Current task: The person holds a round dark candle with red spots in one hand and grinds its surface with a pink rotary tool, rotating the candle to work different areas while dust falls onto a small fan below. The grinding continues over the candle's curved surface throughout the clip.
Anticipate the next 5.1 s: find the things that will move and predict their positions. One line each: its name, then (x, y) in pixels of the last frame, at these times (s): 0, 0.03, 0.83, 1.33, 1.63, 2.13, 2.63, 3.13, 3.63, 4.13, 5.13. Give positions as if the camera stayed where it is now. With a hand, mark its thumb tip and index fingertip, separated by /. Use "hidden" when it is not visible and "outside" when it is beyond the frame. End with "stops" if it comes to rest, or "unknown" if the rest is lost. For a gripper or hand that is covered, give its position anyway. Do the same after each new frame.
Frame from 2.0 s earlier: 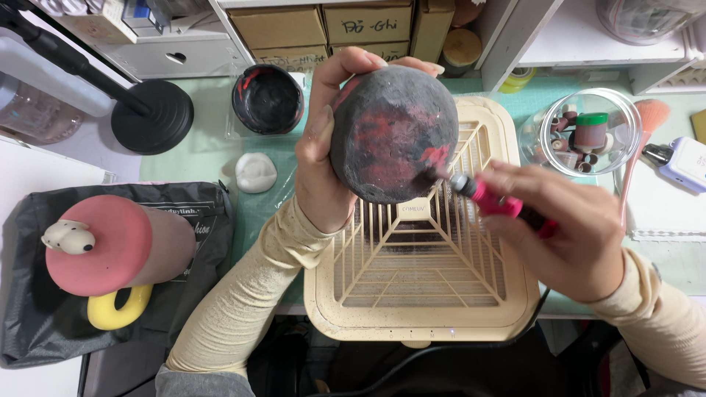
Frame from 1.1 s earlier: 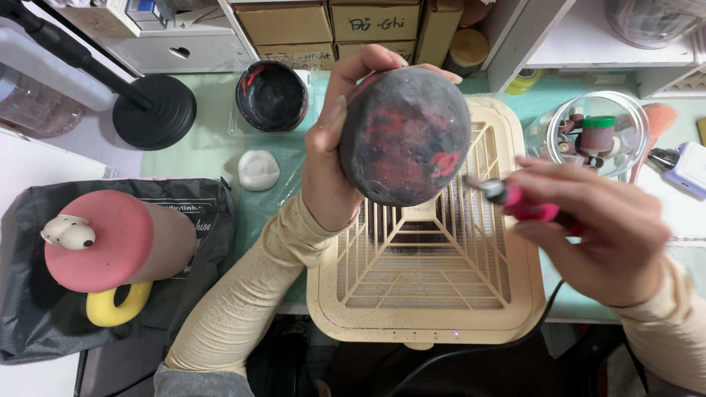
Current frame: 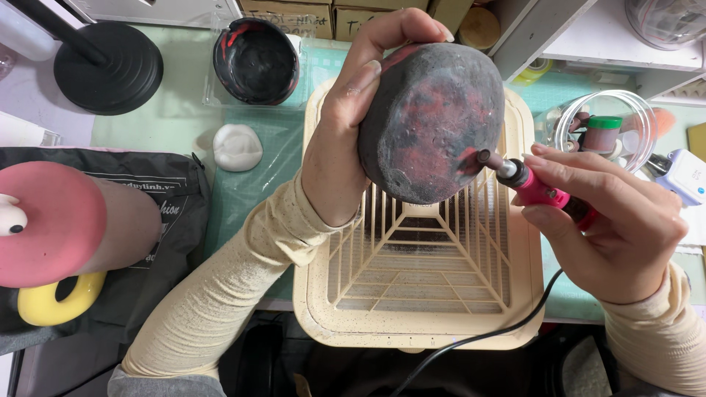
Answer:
right hand: (524, 202)/(537, 163) (524, 200)/(535, 163) (536, 186)/(549, 151) (518, 205)/(530, 169) (526, 190)/(543, 152) (524, 201)/(538, 159) (532, 199)/(543, 163) (529, 202)/(538, 165) (519, 205)/(530, 168) (520, 200)/(531, 166) (517, 207)/(534, 166)

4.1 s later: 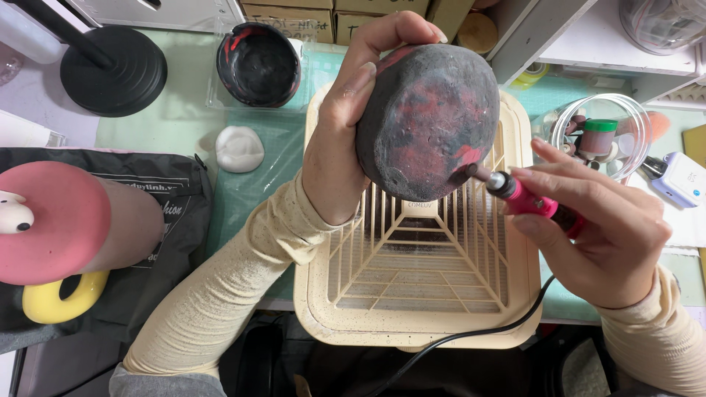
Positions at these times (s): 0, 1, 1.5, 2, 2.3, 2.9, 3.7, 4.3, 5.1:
left hand: (363, 69)/(413, 59) (359, 70)/(413, 58) (356, 72)/(413, 49) (354, 71)/(408, 50) (349, 69)/(407, 47) (350, 73)/(404, 53) (350, 67)/(405, 48) (345, 64)/(410, 53) (350, 58)/(408, 48)
right hand: (518, 202)/(529, 168) (515, 209)/(532, 168) (514, 206)/(521, 167) (520, 202)/(527, 164) (514, 204)/(523, 167) (517, 205)/(521, 167) (520, 205)/(519, 167) (516, 214)/(516, 177) (511, 212)/(520, 176)

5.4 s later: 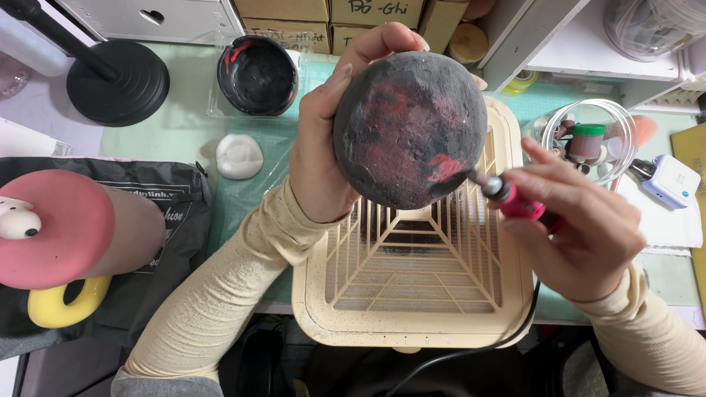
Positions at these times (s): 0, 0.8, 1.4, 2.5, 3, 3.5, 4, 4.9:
round dark candle with red spots: (409, 130) (410, 140) (411, 128) (416, 118) (423, 114) (406, 107) (418, 133) (416, 146)
pink rotary tool: (521, 205) (511, 216) (518, 198) (504, 202) (571, 158) (565, 165) (580, 243) (573, 224)
left hand: (342, 69)/(401, 67) (358, 67)/(422, 76) (340, 76)/(396, 68) (341, 89)/(395, 53) (337, 118)/(401, 43) (369, 128)/(384, 62) (438, 216)/(421, 85) (416, 256)/(408, 75)
right hand: (506, 211)/(515, 175) (498, 223)/(506, 186) (502, 207)/(514, 172) (493, 212)/(502, 173) (563, 169)/(572, 133) (577, 160)/(569, 142) (589, 261)/(591, 214) (550, 240)/(575, 208)

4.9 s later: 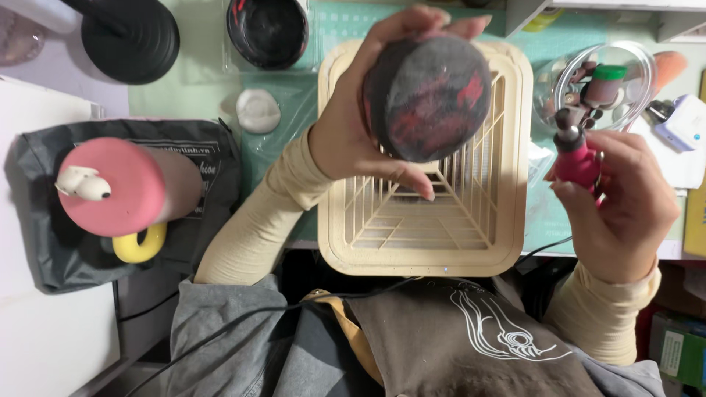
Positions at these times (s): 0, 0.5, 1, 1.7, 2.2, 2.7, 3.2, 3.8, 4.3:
round dark candle with red spots: (427, 99) (415, 97) (422, 94) (415, 97) (415, 98) stops
pink rotary tool: (577, 165) (529, 159) (526, 155) (506, 165) (505, 169) (505, 166) (503, 163) (509, 162) (509, 161)
left hand: (424, 200)/(421, 26) (419, 173)/(407, 41) (423, 169)/(412, 38) (415, 176)/(409, 44) (410, 175)/(410, 38) (407, 172)/(413, 40) stops
right hand: (553, 181)/(581, 150) (510, 163)/(539, 134) (513, 163)/(529, 134) (500, 176)/(509, 142) (502, 178)/(506, 149) (496, 175)/(502, 145) (496, 172)/(503, 141) (504, 170)/(509, 139) (501, 172)/(509, 140)

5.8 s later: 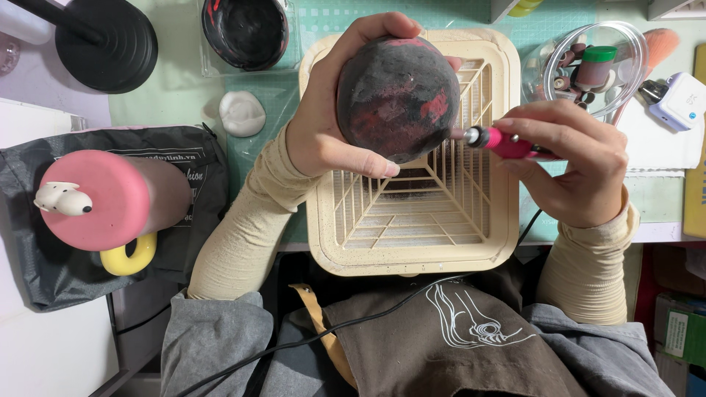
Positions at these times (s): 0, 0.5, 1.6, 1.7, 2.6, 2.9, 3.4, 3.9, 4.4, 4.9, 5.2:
pink rotary tool: (510, 144) (510, 141) (495, 153) (505, 144) (502, 141) (491, 151) (495, 150) (505, 145) (512, 139) stops
right hand: (506, 155)/(508, 123) (507, 156)/(509, 123) (489, 164)/(485, 129) (499, 152)/(504, 121) (500, 152)/(501, 121) (487, 158)/(484, 128) (490, 162)/(490, 128) (501, 154)/(499, 122) (508, 150)/(514, 116) (505, 151)/(507, 118) (503, 147)/(511, 114)

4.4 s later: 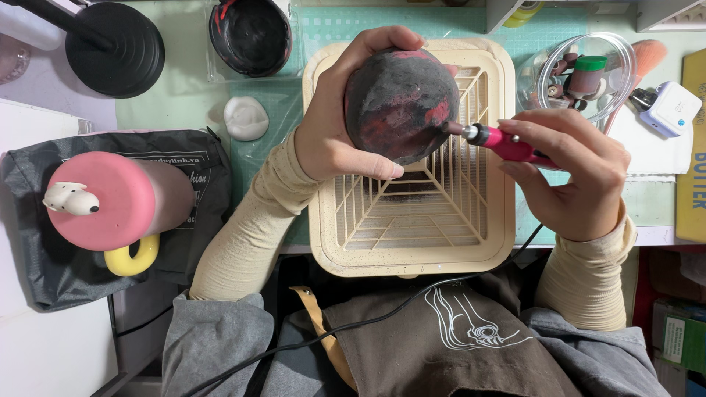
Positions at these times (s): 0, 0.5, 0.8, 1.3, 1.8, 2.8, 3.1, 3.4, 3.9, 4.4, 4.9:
right hand: (504, 155)/(510, 123) (502, 156)/(503, 123) (500, 152)/(507, 120) (498, 152)/(503, 118) (493, 156)/(497, 121) (490, 161)/(485, 126) (507, 150)/(508, 111) (500, 158)/(500, 121) (506, 154)/(506, 115) (504, 161)/(507, 121) (500, 163)/(502, 123)

